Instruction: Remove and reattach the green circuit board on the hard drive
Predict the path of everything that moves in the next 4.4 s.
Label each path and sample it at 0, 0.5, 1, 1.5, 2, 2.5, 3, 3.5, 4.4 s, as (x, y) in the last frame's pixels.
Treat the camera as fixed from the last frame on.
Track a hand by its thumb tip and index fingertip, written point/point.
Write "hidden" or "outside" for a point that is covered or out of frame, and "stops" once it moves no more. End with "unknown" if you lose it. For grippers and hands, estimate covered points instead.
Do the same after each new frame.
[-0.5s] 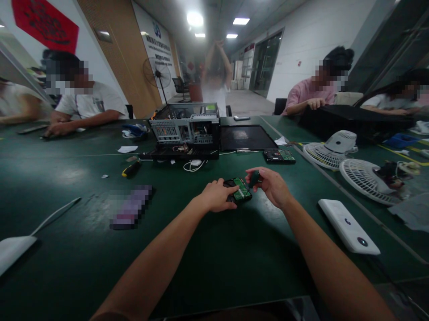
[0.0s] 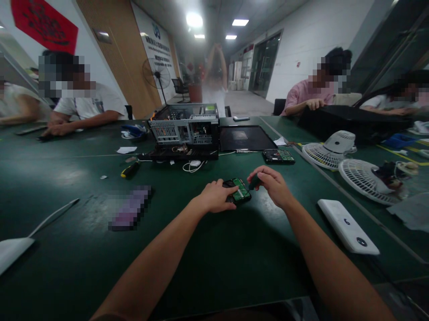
right hand: (258, 173)/(252, 176) (258, 175)/(251, 178) (256, 180)/(252, 185) (258, 173)/(247, 176) (256, 173)/(251, 174) (261, 167)/(251, 169) (261, 167)/(255, 171) (259, 170)/(254, 171) (260, 168)/(252, 167)

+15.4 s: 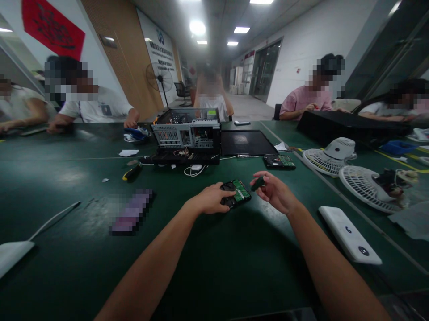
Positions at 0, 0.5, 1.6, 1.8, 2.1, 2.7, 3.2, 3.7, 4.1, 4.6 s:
hard drive with green circuit board: (236, 193) (236, 194) (234, 203) (233, 204) (233, 203) (233, 204) (236, 205) stops
dark green-handled screwdriver: (257, 184) (257, 181) (271, 188) (269, 188) (269, 187) (270, 187) (262, 186) (249, 194) stops
left hand: (230, 209)/(236, 193) (231, 210)/(237, 193) (236, 194)/(226, 191) (221, 187)/(216, 185) (221, 181)/(220, 177) (226, 186)/(224, 184) (228, 188)/(225, 188) stops
right hand: (263, 178)/(257, 176) (254, 182)/(256, 179) (269, 187)/(270, 186) (267, 188)/(268, 187) (267, 187)/(268, 187) (268, 187)/(269, 187) (257, 185)/(256, 186) (243, 196)/(241, 195) stops

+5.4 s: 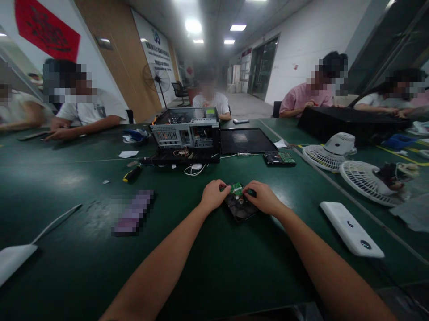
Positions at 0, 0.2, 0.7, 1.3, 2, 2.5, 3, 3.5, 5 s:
dark green-handled screwdriver: (251, 193) (252, 192) (252, 192) (252, 192) (276, 170) (271, 170) (255, 176) stops
right hand: (247, 194)/(243, 193) (248, 194)/(243, 193) (249, 194)/(244, 193) (250, 195)/(244, 194) (270, 171)/(267, 165) (268, 169)/(268, 161) (251, 180)/(251, 169) (250, 179)/(251, 171) (249, 181)/(248, 165)

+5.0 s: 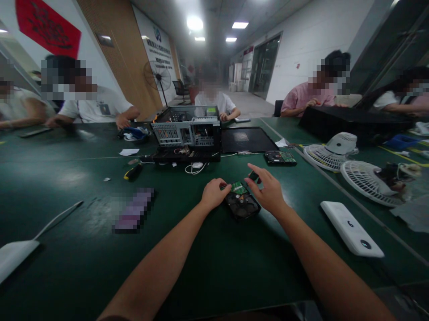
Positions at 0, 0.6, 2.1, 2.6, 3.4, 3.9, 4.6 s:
dark green-handled screwdriver: (253, 177) (252, 176) (248, 191) (247, 190) (248, 191) (247, 191) (266, 179)
left hand: (230, 186)/(227, 186) (230, 186)/(227, 186) (224, 178)/(227, 186) (227, 181)/(227, 186) stops
right hand: (249, 180)/(248, 164) (250, 181)/(248, 162) (244, 192)/(243, 190) (244, 191)/(244, 191) (245, 192)/(244, 190) (245, 193)/(244, 191) (261, 177)/(261, 177)

